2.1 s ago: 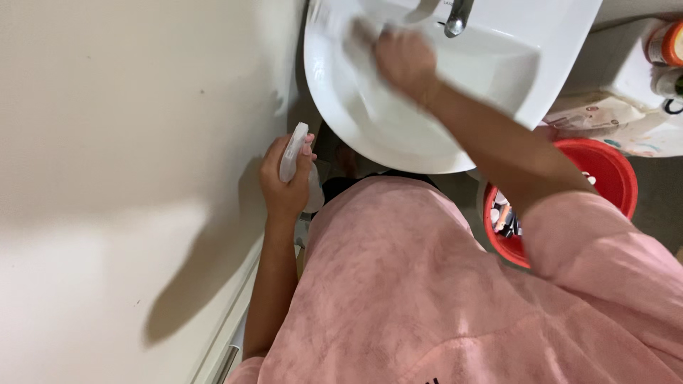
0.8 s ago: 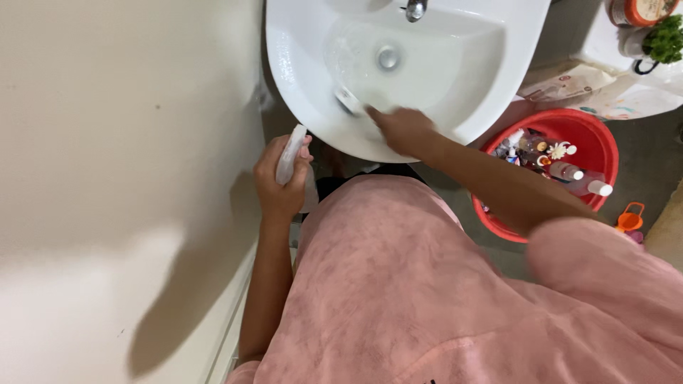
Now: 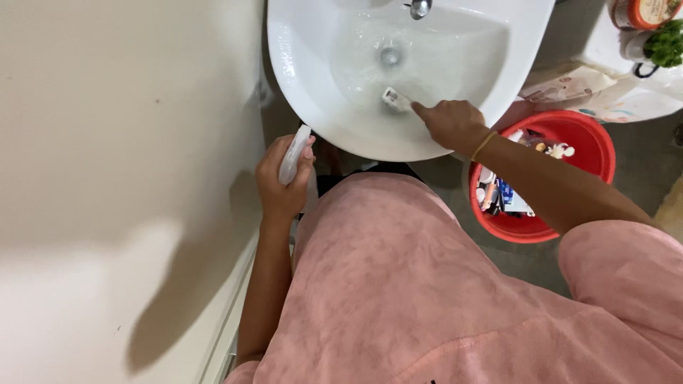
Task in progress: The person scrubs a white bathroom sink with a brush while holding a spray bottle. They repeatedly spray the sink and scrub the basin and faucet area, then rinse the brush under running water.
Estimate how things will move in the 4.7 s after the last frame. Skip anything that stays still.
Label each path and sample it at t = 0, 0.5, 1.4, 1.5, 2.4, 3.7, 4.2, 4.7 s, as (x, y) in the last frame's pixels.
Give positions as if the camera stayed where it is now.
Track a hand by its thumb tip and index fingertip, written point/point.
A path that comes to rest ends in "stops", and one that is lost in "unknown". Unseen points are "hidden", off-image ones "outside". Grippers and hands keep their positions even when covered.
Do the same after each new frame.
white scrub brush: (402, 102) (387, 103) (406, 78) (385, 95) (371, 75) (441, 93) (344, 31) (460, 44)
right hand: (429, 123)/(410, 106) (415, 119)/(396, 102) (426, 97)/(429, 100) (403, 111)/(397, 106) (392, 95)/(388, 83) (456, 111)/(457, 99) (365, 63)/(360, 41) (486, 68)/(483, 48)

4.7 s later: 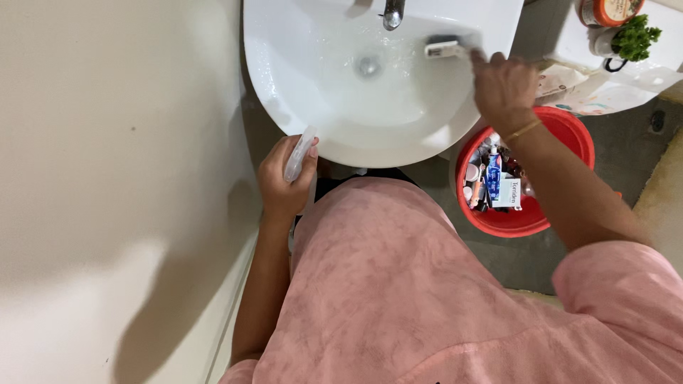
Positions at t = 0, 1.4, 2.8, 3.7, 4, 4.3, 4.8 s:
white scrub brush: (454, 50) (365, 61) (385, 73) (394, 85) (375, 56) (402, 99) (318, 30)
clear plastic spray bottle: (299, 166) (292, 171) (296, 171) (292, 173) (292, 171) (287, 173) (284, 175)
left hand: (313, 149)/(311, 139) (305, 156)/(304, 143) (307, 156)/(306, 144) (306, 153)/(304, 143) (305, 153)/(304, 143) (301, 153)/(300, 144) (295, 159)/(295, 148)
right hand: (480, 73)/(476, 54) (384, 82)/(383, 70) (401, 86)/(403, 84) (407, 92)/(410, 88) (392, 72)/(394, 71) (413, 106)/(420, 105) (331, 54)/(334, 53)

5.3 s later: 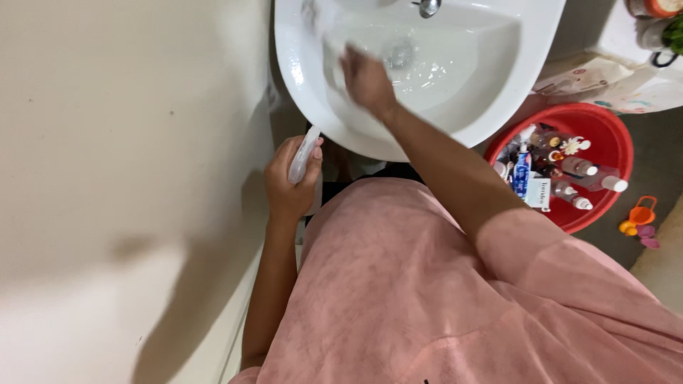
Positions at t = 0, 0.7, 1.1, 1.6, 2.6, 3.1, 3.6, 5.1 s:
white scrub brush: (329, 35) (360, 3) outside (350, 5) (383, 15) (388, 6) outside outside
clear plastic spray bottle: (303, 167) (301, 166) (304, 164) (301, 166) (337, 75) (327, 115) (325, 121) (323, 138)
left hand: (316, 152)/(315, 140) (315, 149)/(315, 138) (316, 152)/(316, 140) (319, 145)/(317, 138) outside/(355, 18) (323, 58)/(334, 60) (322, 64)/(332, 66) (324, 84)/(331, 86)
right hand: (340, 60)/(345, 47) (363, 18)/(368, 9) (373, 24)/(379, 10) (367, 36)/(371, 25) (392, 79)/(400, 42) (382, 53)/(397, 13) (388, 39)/outside (377, 36)/(388, 10)

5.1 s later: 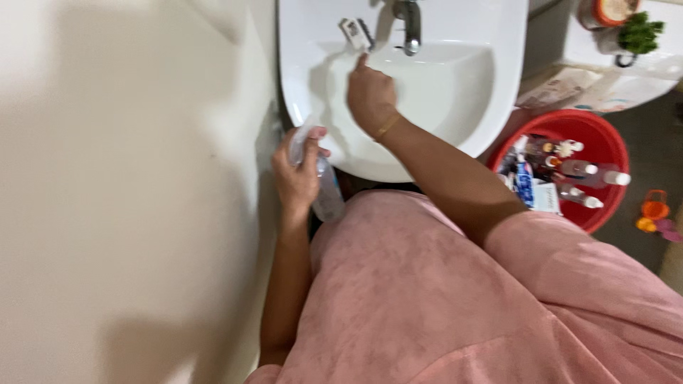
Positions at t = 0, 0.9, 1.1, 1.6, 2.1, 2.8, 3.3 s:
white scrub brush: (359, 41) (372, 28) (371, 26) (370, 19) (380, 46) (520, 85) (494, 106)
clear plastic spray bottle: (322, 176) (325, 175) (325, 175) (324, 178) (322, 178) (342, 180) (349, 184)
left hand: (316, 129)/(323, 130) (320, 133)/(327, 132) (321, 133)/(327, 131) (318, 135)/(326, 135) (318, 133)/(325, 133) (346, 138)/(350, 136) (354, 140)/(356, 141)
right hand: (362, 77)/(368, 54) (372, 58)/(381, 43) (377, 47)/(382, 41) (357, 44)/(362, 35) (394, 88)/(396, 58) (551, 103)/(547, 94) (542, 103)/(523, 92)

